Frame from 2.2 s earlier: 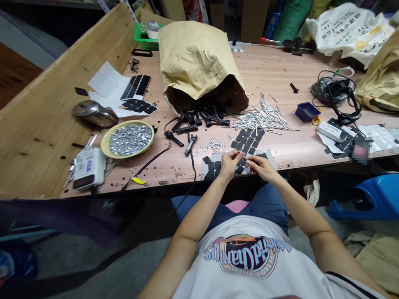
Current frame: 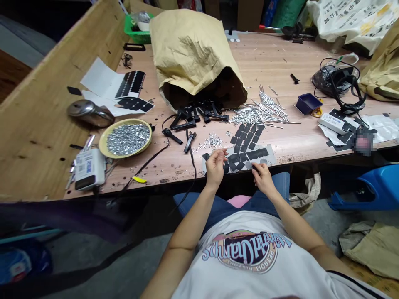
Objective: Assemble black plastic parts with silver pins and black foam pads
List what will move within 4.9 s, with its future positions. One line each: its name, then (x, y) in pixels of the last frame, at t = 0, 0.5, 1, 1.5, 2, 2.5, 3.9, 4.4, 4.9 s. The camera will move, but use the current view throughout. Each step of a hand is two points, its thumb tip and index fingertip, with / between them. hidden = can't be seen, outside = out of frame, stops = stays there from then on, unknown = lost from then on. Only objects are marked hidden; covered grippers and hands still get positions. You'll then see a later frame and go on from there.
bunch of black plastic parts: (199, 115) (199, 115) (199, 115) (199, 115) (194, 117) (196, 135) (228, 139) (234, 146) (233, 148)
left hand: (222, 150)/(227, 151) (232, 144)/(231, 144) (216, 133)/(217, 132) (192, 142)/(189, 140) (186, 125)/(192, 122) (208, 132)/(205, 130) (235, 144)/(234, 140) (241, 154)/(233, 140) (241, 154)/(234, 143)
right hand: (251, 169)/(247, 164) (304, 173)/(304, 172) (254, 119)/(251, 118) (223, 116)/(219, 115) (210, 113)/(219, 119) (202, 108)/(204, 120) (231, 143)/(229, 139) (240, 145)/(234, 141) (237, 153)/(233, 142)

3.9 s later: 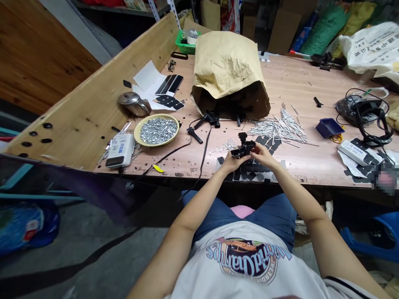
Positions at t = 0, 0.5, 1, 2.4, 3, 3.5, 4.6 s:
bunch of black plastic parts: (243, 149) (247, 156) (246, 158) (246, 174) (240, 173) (237, 171) hidden
left hand: (250, 155)/(249, 151) (253, 166)/(247, 151) (252, 165)/(248, 154) (246, 168)/(251, 163) (240, 167)/(244, 162) (238, 165)/(241, 159) unknown
right hand: (246, 153)/(244, 149) (254, 157)/(248, 152) (250, 164)/(247, 153) (265, 174)/(265, 180) (251, 166)/(250, 173) (245, 161)/(239, 164) (242, 126)/(239, 128)

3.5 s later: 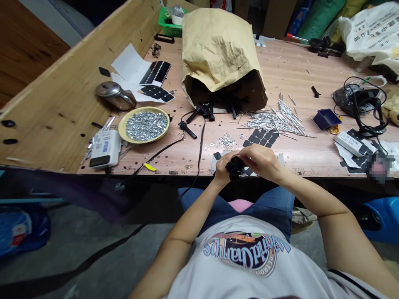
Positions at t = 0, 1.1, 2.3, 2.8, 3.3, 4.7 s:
right hand: (243, 156)/(237, 159) (238, 119)/(236, 121) (246, 126)/(242, 128) (246, 120)/(241, 122) (248, 163)/(246, 170) (252, 158)/(248, 148)

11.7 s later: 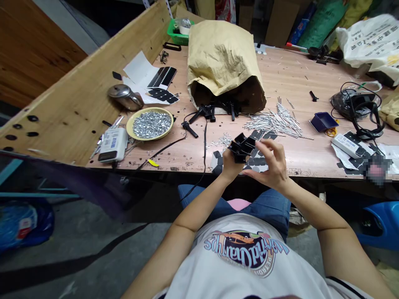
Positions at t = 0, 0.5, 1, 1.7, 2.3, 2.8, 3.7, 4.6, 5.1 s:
bunch of black plastic parts: (242, 147) (259, 139) (274, 137) (265, 132) (270, 133) stops
thin silver pin: hidden hidden hidden hidden (250, 146) (248, 149) (250, 151) (250, 156) (255, 155)
left hand: (250, 153)/(242, 149) (270, 136)/(265, 138) (272, 127)/(267, 125) (243, 137)/(244, 135) (246, 140)/(241, 138) (246, 144)/(241, 142) (251, 147)/(248, 144) (251, 155)/(250, 142) (253, 154)/(254, 148)
right hand: (242, 170)/(248, 141) (270, 139)/(269, 140) (281, 137)/(274, 134) (270, 141)/(262, 141) (252, 154)/(248, 149) (251, 158)/(247, 153) (252, 159)/(247, 155) (251, 162)/(249, 162) (257, 162)/(253, 160)

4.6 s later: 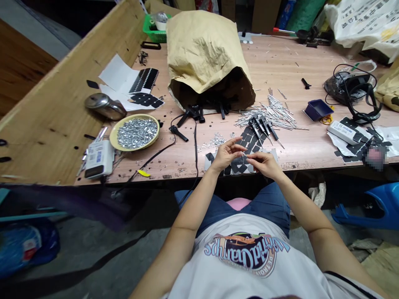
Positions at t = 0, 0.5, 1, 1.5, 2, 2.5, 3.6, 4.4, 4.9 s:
thin silver pin: (244, 154) (249, 152) (250, 159) (252, 167) (272, 158) (245, 165) hidden hidden hidden
thin silver pin: (281, 144) (281, 144) (281, 144) (281, 144) (281, 144) (281, 144) hidden (253, 145) (242, 153)
left hand: (244, 154)/(243, 140) (247, 152)/(248, 145) (250, 152)/(249, 156) (234, 144)/(238, 147) (225, 144)/(230, 147) (228, 146)/(233, 148) (216, 144)/(216, 143) (233, 141)/(232, 143) (241, 147)/(238, 147)
right hand: (246, 161)/(244, 160) (251, 159)/(248, 157) (253, 169)/(247, 161) (261, 173)/(256, 167) (265, 170)/(262, 165) (252, 172)/(248, 167) (276, 141)/(273, 146) (257, 150)/(251, 145) (246, 158)/(240, 155)

